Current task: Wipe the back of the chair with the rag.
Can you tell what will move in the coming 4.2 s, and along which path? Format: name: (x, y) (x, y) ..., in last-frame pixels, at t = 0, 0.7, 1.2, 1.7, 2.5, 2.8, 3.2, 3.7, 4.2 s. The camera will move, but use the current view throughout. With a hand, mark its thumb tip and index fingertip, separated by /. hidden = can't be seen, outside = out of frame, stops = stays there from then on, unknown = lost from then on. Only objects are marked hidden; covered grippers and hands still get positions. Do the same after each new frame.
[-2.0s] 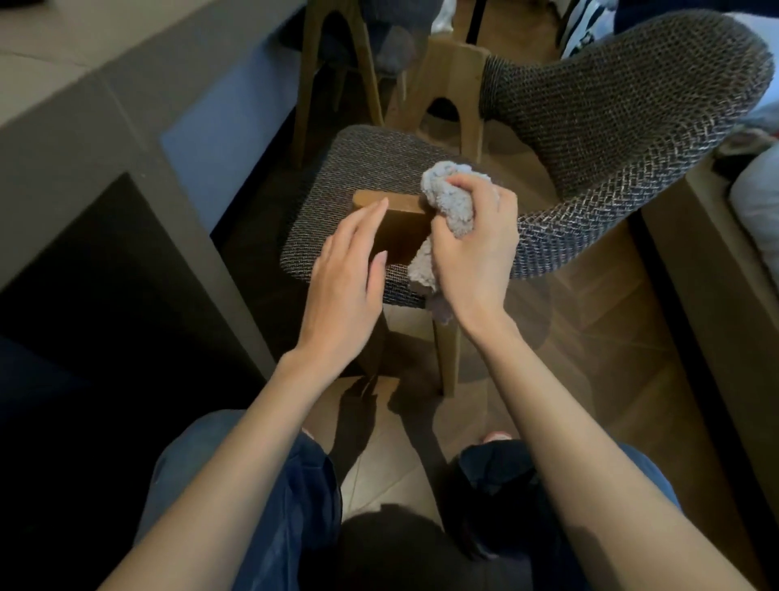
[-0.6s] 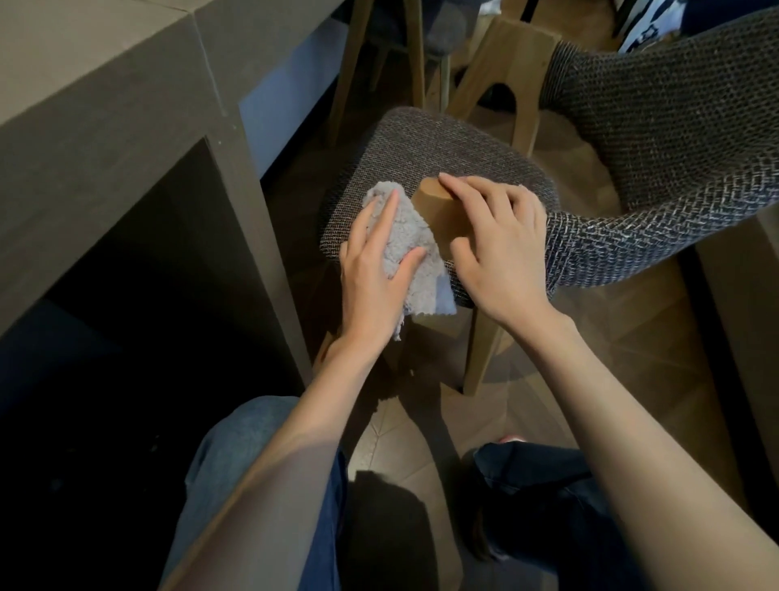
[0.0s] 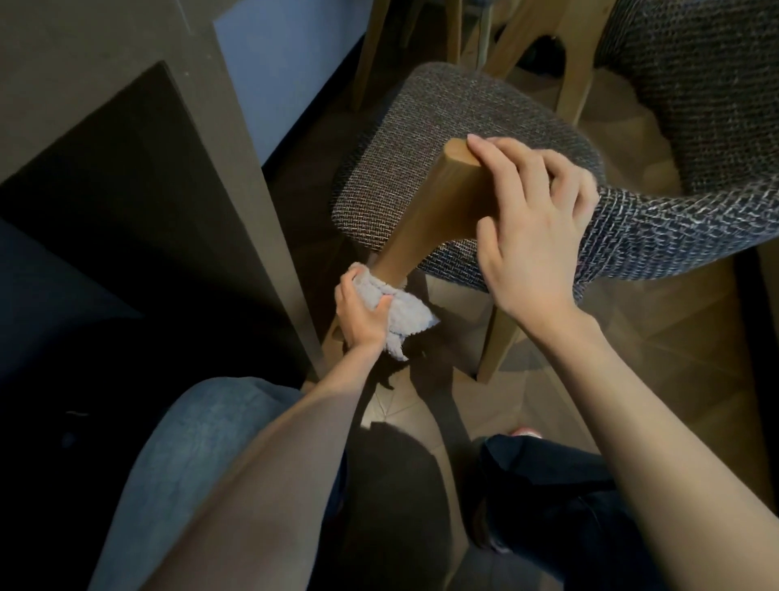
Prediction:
light grey rag: (394, 311) (436, 264) (383, 295) (361, 321) (406, 271) (442, 240) (515, 280) (521, 315) (510, 321)
left hand: (391, 295)/(362, 266) (439, 251)/(393, 220) (399, 283)/(366, 258) (368, 312)/(349, 288) (425, 250)/(376, 235) (478, 226)/(414, 210) (553, 277)/(507, 253) (525, 306)/(485, 267) (510, 314)/(482, 285)
right hand: (494, 214)/(486, 137) (517, 294)/(500, 249) (414, 306)/(400, 289) (379, 317)/(369, 311) (422, 281)/(425, 259) (463, 265)/(464, 243) (535, 304)/(540, 283) (546, 315)/(573, 299) (530, 327)/(558, 314)

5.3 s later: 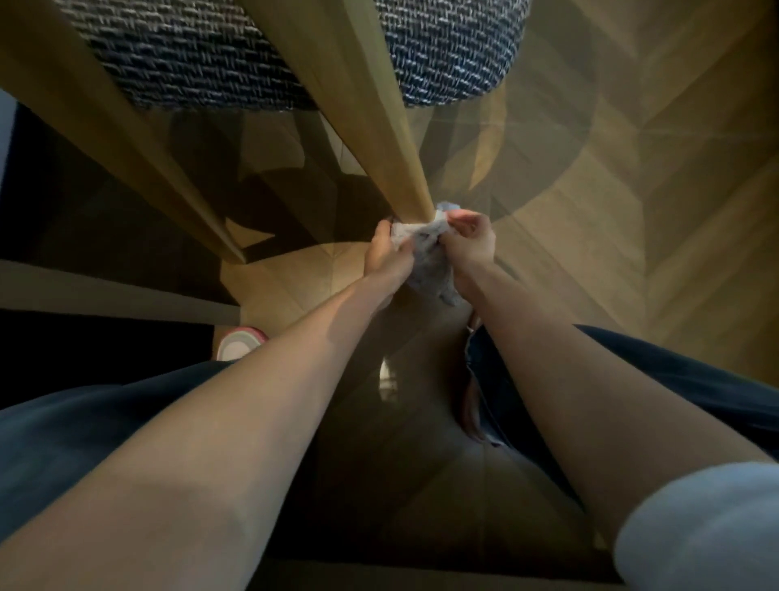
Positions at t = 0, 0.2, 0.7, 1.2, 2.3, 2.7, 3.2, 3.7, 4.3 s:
light grey rag: (428, 250) (428, 253) (405, 215) (305, 112) (354, 216) hidden hidden hidden hidden
left hand: (412, 234)/(399, 218) (411, 236)/(398, 218) (367, 196)/(355, 181) (221, 14)/outside (283, 97)/(192, 5) unknown
right hand: (441, 235)/(450, 219) (444, 234)/(450, 224) (427, 182)/(441, 153) (364, 23)/outside (424, 147)/(447, 82) unknown

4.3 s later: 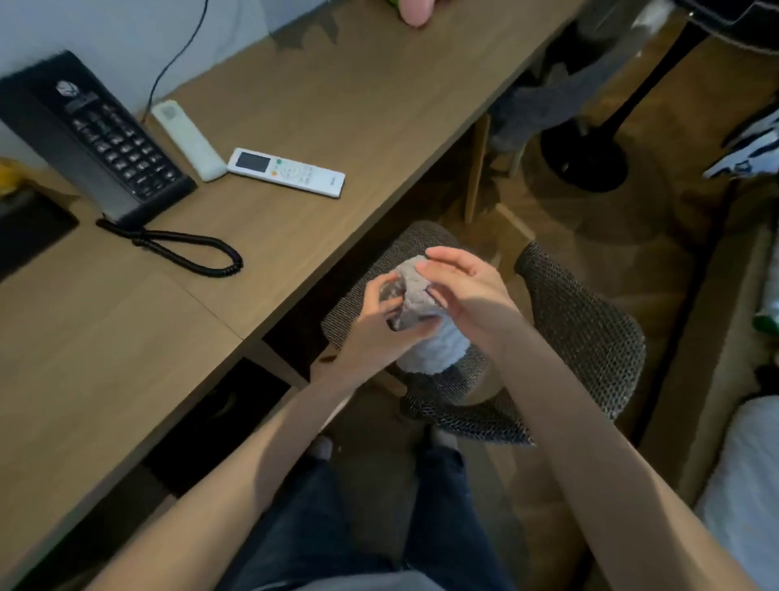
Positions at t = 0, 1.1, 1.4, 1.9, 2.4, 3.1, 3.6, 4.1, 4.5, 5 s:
light grey rag: (426, 319) (539, 435) (590, 436) (741, 369) (683, 398) (607, 381) (623, 387) (697, 424) (666, 449) (425, 360)
left hand: (438, 328)/(405, 275) (529, 434)/(545, 433) (571, 438)/(561, 413) (678, 414)/(698, 400) (635, 448)/(630, 435) (565, 416)/(528, 433) (602, 420)/(574, 422) (679, 427)/(656, 413) (614, 479)/(631, 437) (418, 441)/(404, 424)
right hand: (417, 270)/(420, 254) (576, 376)/(580, 380) (639, 339)/(641, 347) outside (717, 343)/(741, 351) (644, 331)/(635, 342) (655, 347)/(643, 337) (726, 408)/(696, 371) (684, 474)/(642, 430) (442, 357)/(417, 343)

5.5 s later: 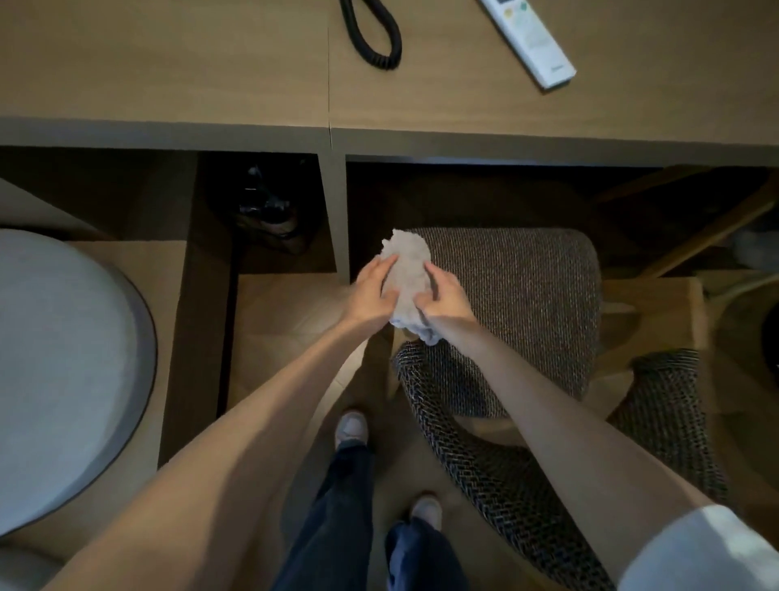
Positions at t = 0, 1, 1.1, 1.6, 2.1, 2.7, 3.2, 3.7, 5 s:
light grey rag: (407, 280) (429, 394) (438, 418) (547, 550) (534, 558) (561, 558) (704, 557) outside (690, 383)
left hand: (394, 285)/(392, 252) (425, 429)/(396, 402) (437, 449)/(409, 423) outside/(511, 558) outside/(485, 556) outside/(568, 590) (752, 578)/(712, 567) outside/(762, 526) (738, 463)/(698, 436)
right hand: (422, 293)/(427, 260) (435, 423)/(421, 385) (452, 442)/(430, 406) (589, 579)/(540, 540) (580, 582)/(542, 533) outside/(576, 585) outside/(752, 570) outside (686, 398)/(691, 389)

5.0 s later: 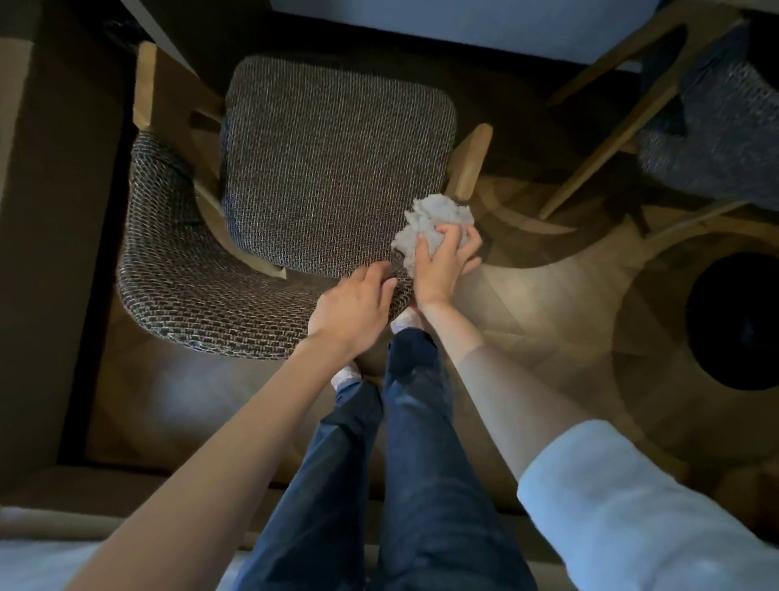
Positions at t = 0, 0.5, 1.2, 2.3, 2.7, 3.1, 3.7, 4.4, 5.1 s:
light grey rag: (431, 228) (461, 157) (415, 247) (318, 318) (319, 302) (310, 248) (308, 40) outside (465, 146)
woven grey chair with wooden legs: (310, 201) (310, 201) (310, 201) (312, 197) (320, 198) (322, 169) (320, 93) (298, 66) (300, 50)
left hand: (391, 279)/(386, 261) (386, 274)/(386, 263) (365, 282)/(367, 276) (174, 325)/(127, 294) (185, 292)/(116, 262) (183, 243)/(115, 209) (183, 49)/(115, 25) outside (364, 109)/(373, 44)
right hand: (421, 242)/(434, 236) (449, 178)/(459, 165) (409, 264)/(421, 252) (307, 365)/(302, 320) (275, 357)/(278, 317) (279, 308)/(275, 272) (274, 105)/(278, 66) outside (471, 187)/(474, 160)

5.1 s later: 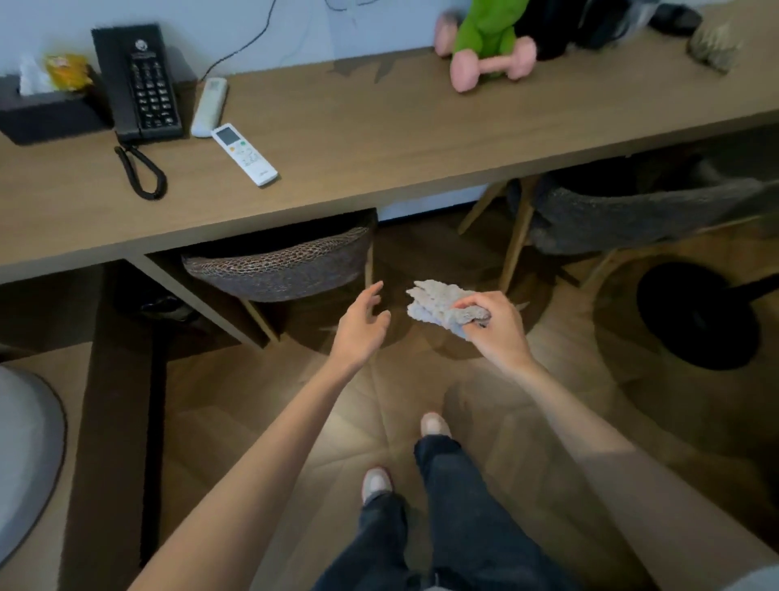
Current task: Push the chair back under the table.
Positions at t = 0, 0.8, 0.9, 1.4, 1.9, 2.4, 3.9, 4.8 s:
light grey rag: (444, 306) (772, 271) outside (728, 217) (768, 212) (778, 299) (558, 417) (451, 290)
woven grey chair with wooden legs: (633, 210) (633, 210) (633, 210) (643, 194) (640, 196) (646, 236) (685, 356) (593, 308)
left hand: (386, 309)/(377, 278) (691, 222)/(683, 192) (696, 211)/(689, 182) (675, 206)/(667, 177) (646, 216)/(654, 196) (655, 289)/(654, 267) (562, 434)/(552, 376) (460, 278)/(465, 279)
right hand: (457, 324)/(453, 311) (768, 240)/(776, 240) (773, 219)/(775, 218) (710, 197)/(705, 178) (705, 206)/(694, 194) (707, 296)/(694, 279) (580, 353)/(568, 342) (480, 300)/(495, 296)

